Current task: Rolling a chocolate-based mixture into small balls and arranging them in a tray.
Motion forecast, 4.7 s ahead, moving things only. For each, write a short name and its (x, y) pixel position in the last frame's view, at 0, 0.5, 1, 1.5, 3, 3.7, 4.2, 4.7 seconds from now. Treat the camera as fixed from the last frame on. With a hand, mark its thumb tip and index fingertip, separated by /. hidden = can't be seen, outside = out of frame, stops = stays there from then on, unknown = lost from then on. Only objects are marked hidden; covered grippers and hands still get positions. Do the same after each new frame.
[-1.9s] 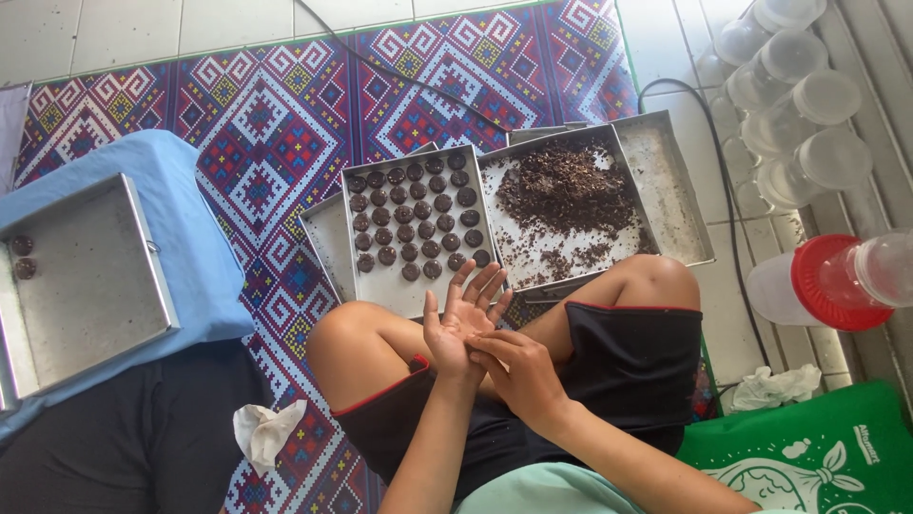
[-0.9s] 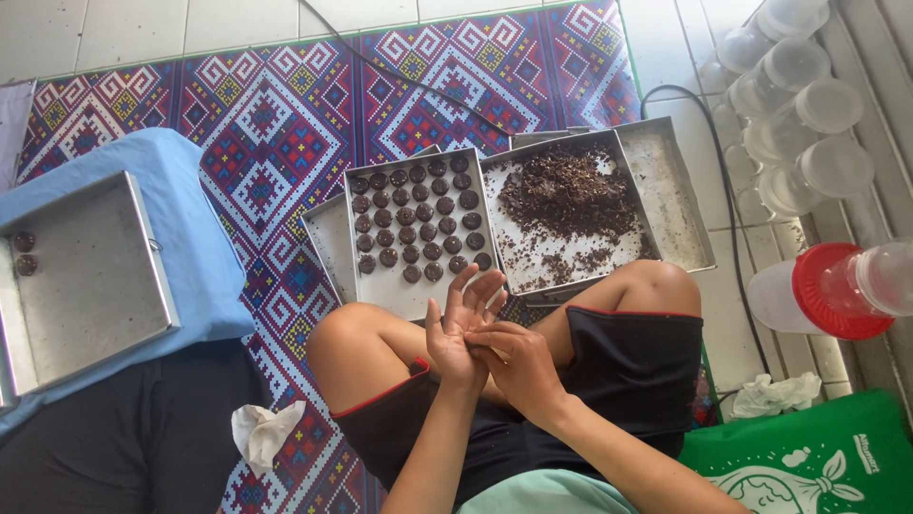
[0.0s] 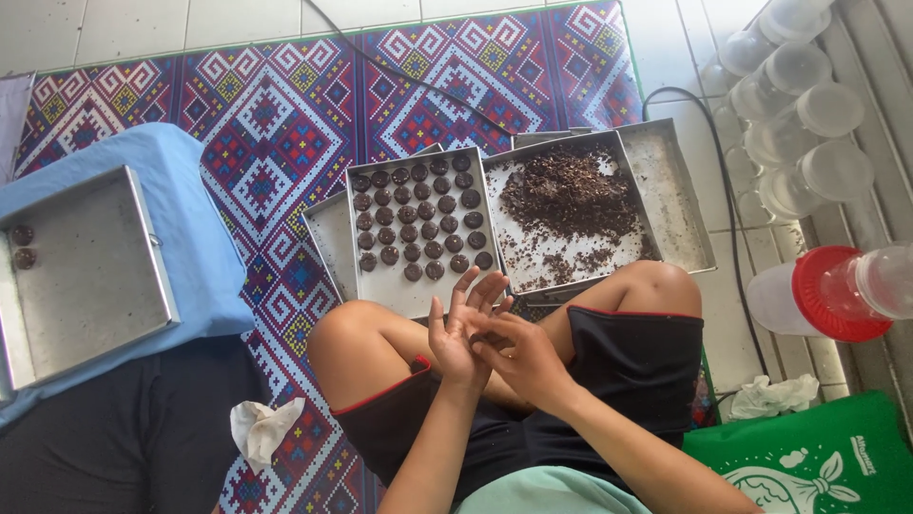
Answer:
right hand: (478, 344)/(471, 326) (474, 347)/(466, 336) (480, 340)/(472, 315) (476, 353)/(465, 341) (475, 346)/(465, 337) (475, 354)/(467, 341) stops

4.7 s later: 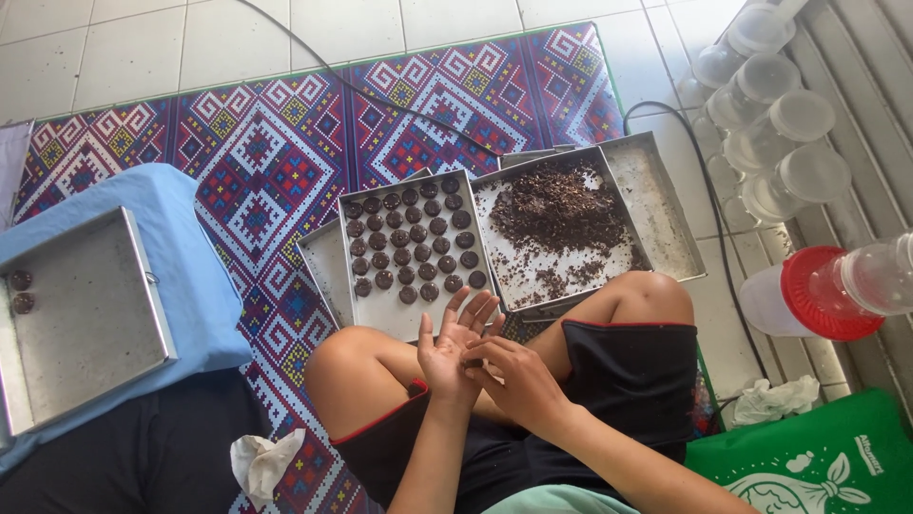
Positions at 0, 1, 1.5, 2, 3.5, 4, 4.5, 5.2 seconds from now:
left hand: (427, 313)/(467, 290) (422, 313)/(460, 289) (423, 311)/(462, 287) (429, 311)/(468, 287) (436, 328)/(469, 289) (453, 330)/(485, 294) stops
right hand: (470, 372)/(464, 361) (472, 369)/(460, 354) (470, 363)/(456, 345) (477, 361)/(460, 344) (468, 386)/(461, 320) (480, 357)/(475, 301) (468, 385)/(464, 324) (464, 382)/(458, 321)

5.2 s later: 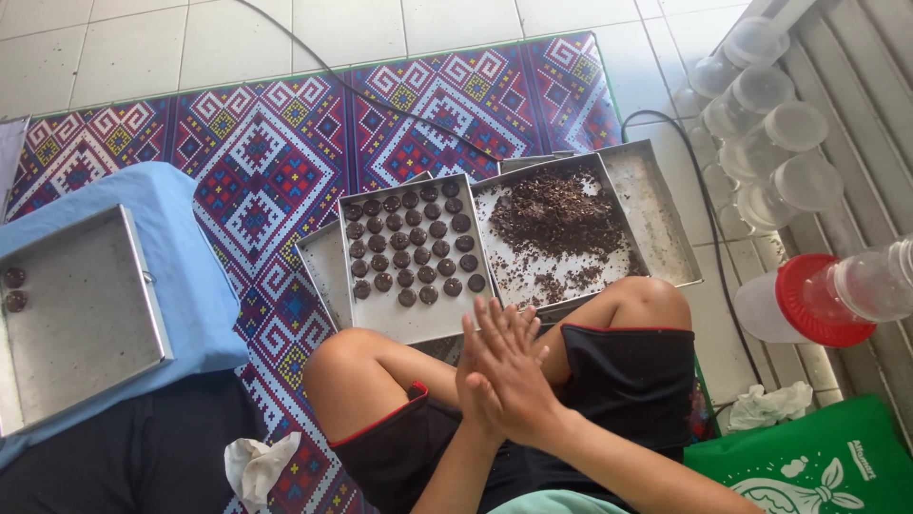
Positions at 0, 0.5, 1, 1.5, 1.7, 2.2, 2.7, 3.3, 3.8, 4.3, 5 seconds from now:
left hand: (449, 330)/(486, 296) (455, 332)/(497, 300) (445, 330)/(484, 299) (443, 333)/(486, 306) (441, 330)/(483, 305) (440, 330)/(481, 307) (445, 332)/(484, 295) (469, 370)/(494, 313) (444, 336)/(480, 300) (436, 335)/(473, 299) (462, 338)/(500, 305)
right hand: (467, 382)/(461, 321) (476, 383)/(473, 322) (475, 386)/(467, 334) (484, 382)/(473, 368) (483, 387)/(470, 362) (476, 383)/(465, 375) (463, 403)/(456, 336) (472, 404)/(457, 336) (483, 368)/(476, 313) (472, 402)/(470, 340) (479, 381)/(473, 320)

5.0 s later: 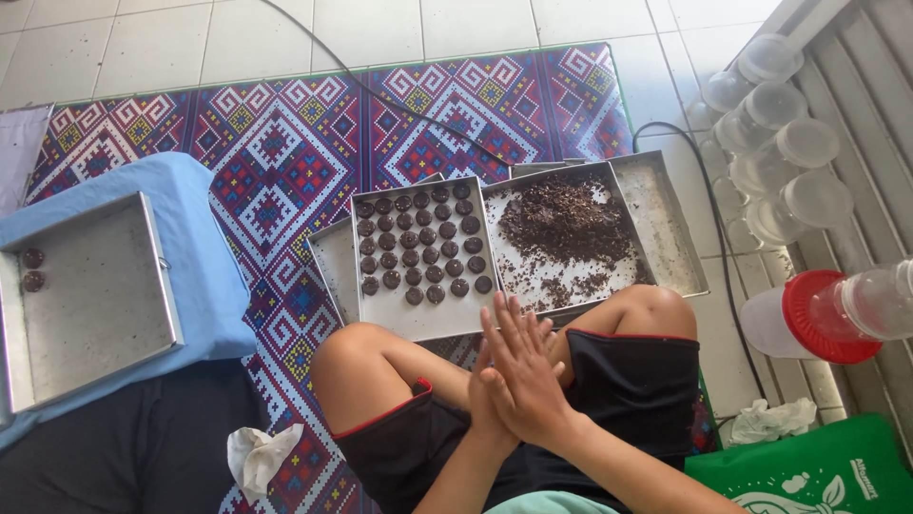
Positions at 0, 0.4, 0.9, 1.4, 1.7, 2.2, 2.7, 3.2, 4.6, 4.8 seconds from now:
left hand: (468, 336)/(507, 306) (472, 339)/(509, 310) (461, 337)/(503, 307) (448, 332)/(489, 299) (459, 328)/(497, 300) (460, 342)/(502, 312) (471, 367)/(515, 338) (467, 372)/(516, 339) (453, 362)/(508, 326) (433, 353)/(495, 311)
right hand: (485, 378)/(481, 318) (485, 384)/(480, 319) (490, 383)/(484, 324) (484, 410)/(478, 347) (490, 369)/(483, 316) (492, 425)/(488, 361) (484, 488)/(472, 403) (487, 455)/(477, 377) (474, 503)/(460, 405) (509, 426)/(496, 349)

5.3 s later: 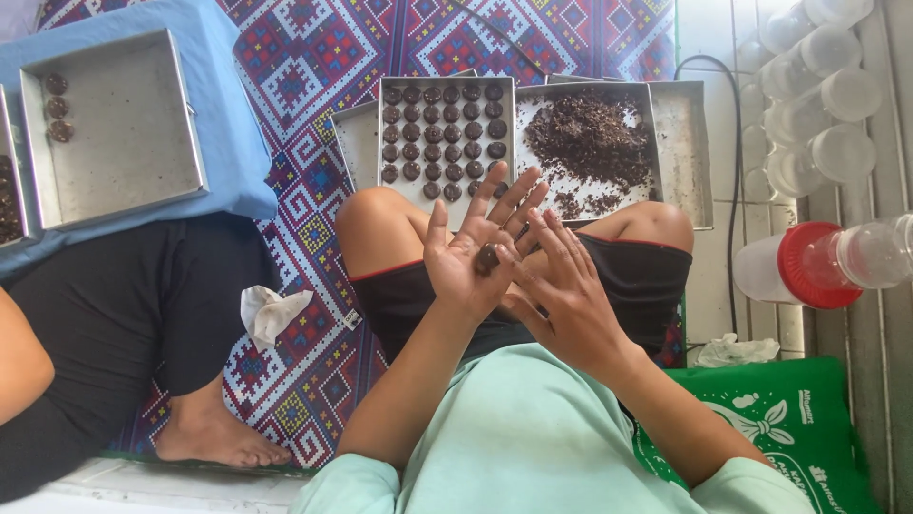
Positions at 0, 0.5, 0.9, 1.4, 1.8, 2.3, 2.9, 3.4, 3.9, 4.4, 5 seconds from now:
left hand: (439, 200)/(499, 165) (439, 203)/(502, 166) (441, 206)/(506, 167) (449, 209)/(513, 171) (452, 211)/(520, 176) (452, 210)/(518, 177) (472, 215)/(529, 185) (461, 224)/(512, 194) (461, 231)/(511, 195) (447, 224)/(502, 193) (445, 216)/(506, 188)
right hand: (501, 295)/(491, 254) (513, 278)/(508, 266) (509, 271)/(509, 264) (506, 274)/(501, 264) (512, 268)/(505, 262) (508, 265)/(503, 255) (475, 287)/(472, 212) (493, 297)/(491, 211) (479, 335)/(472, 255) (480, 317)/(470, 239) (510, 273)/(499, 202)

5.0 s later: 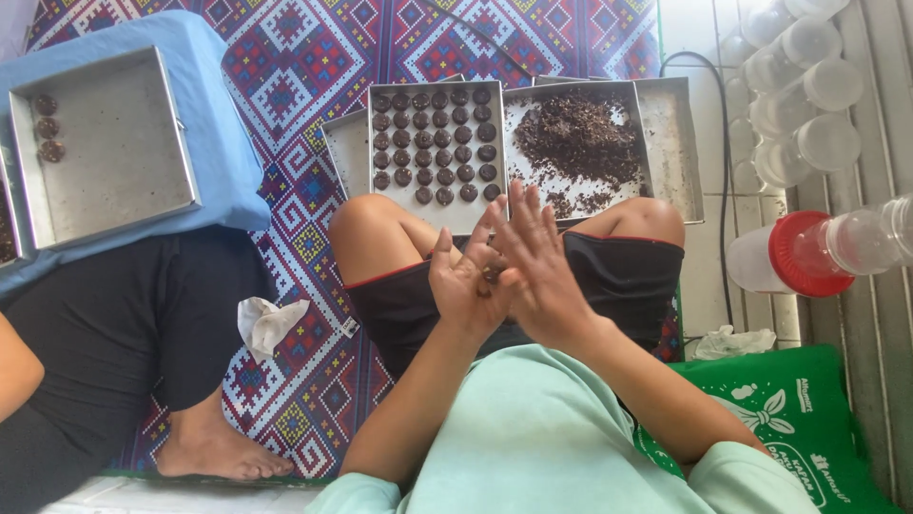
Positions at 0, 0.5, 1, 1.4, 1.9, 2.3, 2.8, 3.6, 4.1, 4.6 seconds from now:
small dark chocolate dough ball: (489, 276) (486, 278) (477, 281) (476, 283) (479, 276) (474, 276) (472, 277) (472, 277) (487, 263) (467, 272)
left hand: (437, 222)/(496, 192) (436, 224)/(495, 188) (432, 226)/(490, 193) (435, 227)/(494, 194) (432, 224)/(491, 191) (430, 222)/(488, 188) (428, 221)/(484, 190) (429, 220)/(485, 186) (436, 225)/(485, 194) (421, 224)/(474, 190)
right hand: (503, 276)/(489, 206) (489, 290)/(485, 262) (487, 298)/(485, 267) (487, 317)/(478, 284) (483, 320)/(473, 281) (483, 321)/(470, 278) (487, 312)/(473, 270) (482, 305)/(473, 267) (485, 271)/(486, 254) (471, 302)/(457, 276)

